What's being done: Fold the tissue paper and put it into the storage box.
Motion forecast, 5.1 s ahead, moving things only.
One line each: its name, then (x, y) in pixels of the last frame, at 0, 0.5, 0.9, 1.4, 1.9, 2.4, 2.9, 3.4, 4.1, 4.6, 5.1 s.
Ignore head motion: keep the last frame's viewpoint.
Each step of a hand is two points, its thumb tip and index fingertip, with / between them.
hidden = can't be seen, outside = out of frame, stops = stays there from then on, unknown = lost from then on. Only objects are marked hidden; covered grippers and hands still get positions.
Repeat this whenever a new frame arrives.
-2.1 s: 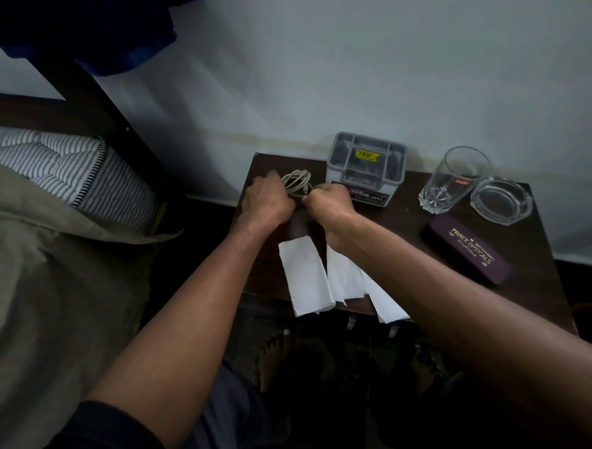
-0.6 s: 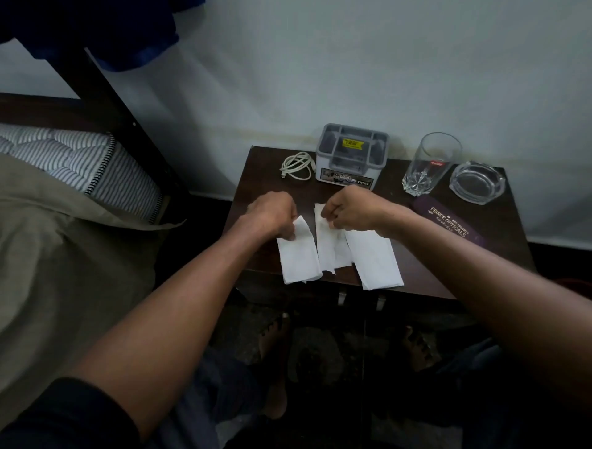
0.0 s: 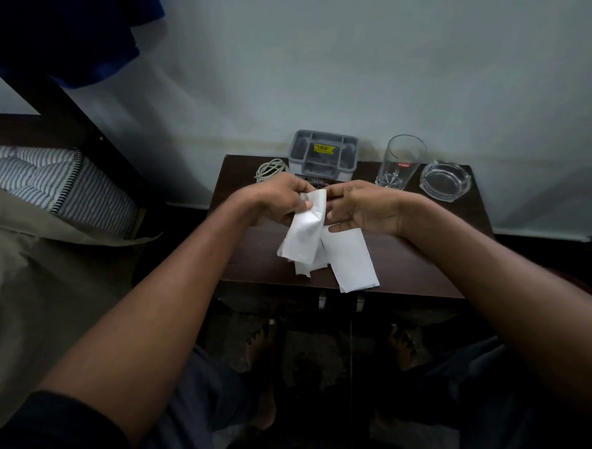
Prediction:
folded white tissue: (304, 228) (366, 246) (361, 249) (356, 218) (333, 209) (326, 200) (330, 213) (352, 214) hidden hidden hidden
folded white tissue: (351, 259) (346, 267) (339, 258) (344, 244) (324, 235) (333, 238) (326, 222) (359, 231) hidden hidden hidden
white tissue with torn edge: (313, 261) (313, 261) (313, 261) (313, 261) (313, 261) (313, 261) (313, 261) (309, 241) (333, 224) (327, 211) (330, 169)
left hand: (308, 206)/(318, 203) (329, 227)/(330, 216) (333, 223)/(344, 222) (335, 210)/(343, 200) (308, 199)/(314, 187) (302, 199)/(310, 192) (305, 190)/(319, 191) (299, 225)/(286, 209) (327, 205)/(331, 185) (320, 190)/(313, 168) (309, 170)/(305, 162)
right hand: (329, 217)/(311, 205) (361, 234)/(361, 233) (365, 235)/(361, 232) (345, 221)/(347, 216) (338, 194)/(341, 198) (332, 202)/(336, 196) (330, 213)/(337, 195) (359, 208)/(348, 201) (333, 209)/(322, 209) (322, 207)/(318, 196) (331, 176)/(338, 166)

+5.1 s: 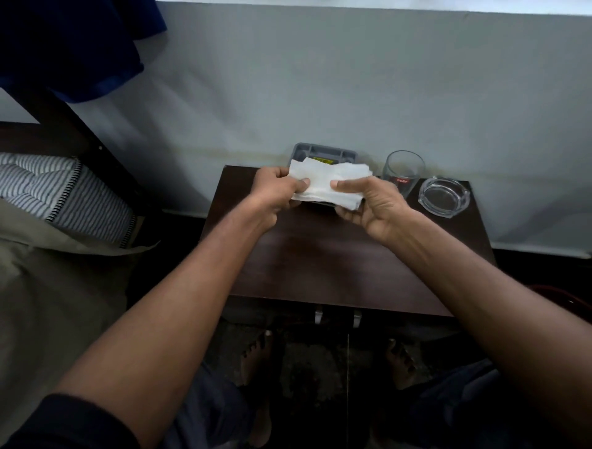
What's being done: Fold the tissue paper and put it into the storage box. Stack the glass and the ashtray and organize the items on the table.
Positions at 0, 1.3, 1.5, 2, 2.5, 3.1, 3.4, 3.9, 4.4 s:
white tissue with torn edge: (328, 182) (320, 140) (320, 142) (314, 150) (309, 147) (312, 156) stops
clear drinking glass: (402, 172) (402, 172) (402, 172) (402, 172) (402, 172) (400, 176) (399, 179) (422, 160) (474, 177)
purple eyeglass case: (414, 231) (414, 231) (414, 231) (414, 231) (414, 231) (414, 231) (414, 231) (414, 231) (437, 248)
left hand: (308, 184)/(304, 176) (285, 179)/(297, 148) (285, 180)/(298, 145) (290, 178)/(299, 144) (295, 173)/(293, 143) (344, 166)/(347, 140) (383, 190)/(379, 153) (406, 204)/(397, 170) (442, 220)/(439, 197)
right hand: (329, 191)/(336, 181) (318, 142)/(312, 138) (320, 143)/(312, 142) (315, 152)/(308, 150) (302, 168)/(304, 159) (372, 166)/(377, 130) (385, 191)/(416, 165) (404, 172)/(427, 149) (450, 180)/(483, 164)

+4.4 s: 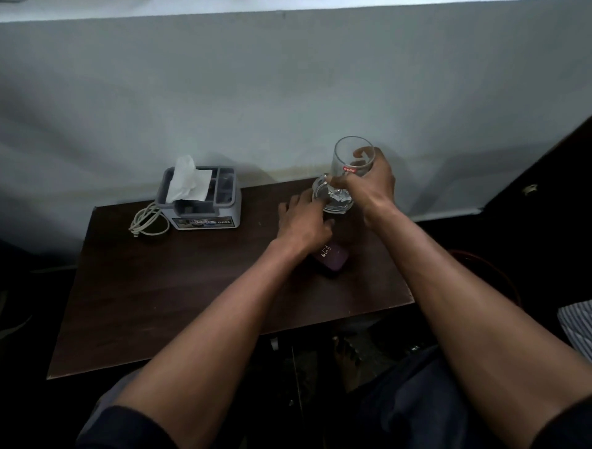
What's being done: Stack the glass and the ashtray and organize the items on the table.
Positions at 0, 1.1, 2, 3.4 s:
clear drinking glass: (350, 171) (336, 178) stops
purple eyeglass case: (327, 252) (324, 249) (273, 194) (253, 201)
left hand: (332, 220)/(326, 196) (336, 240)/(295, 216) (267, 216)/(270, 204) (222, 196)/(228, 191)
right hand: (327, 180)/(354, 158) (345, 227)/(358, 206) (274, 207)/(280, 205) (240, 200)/(244, 193)

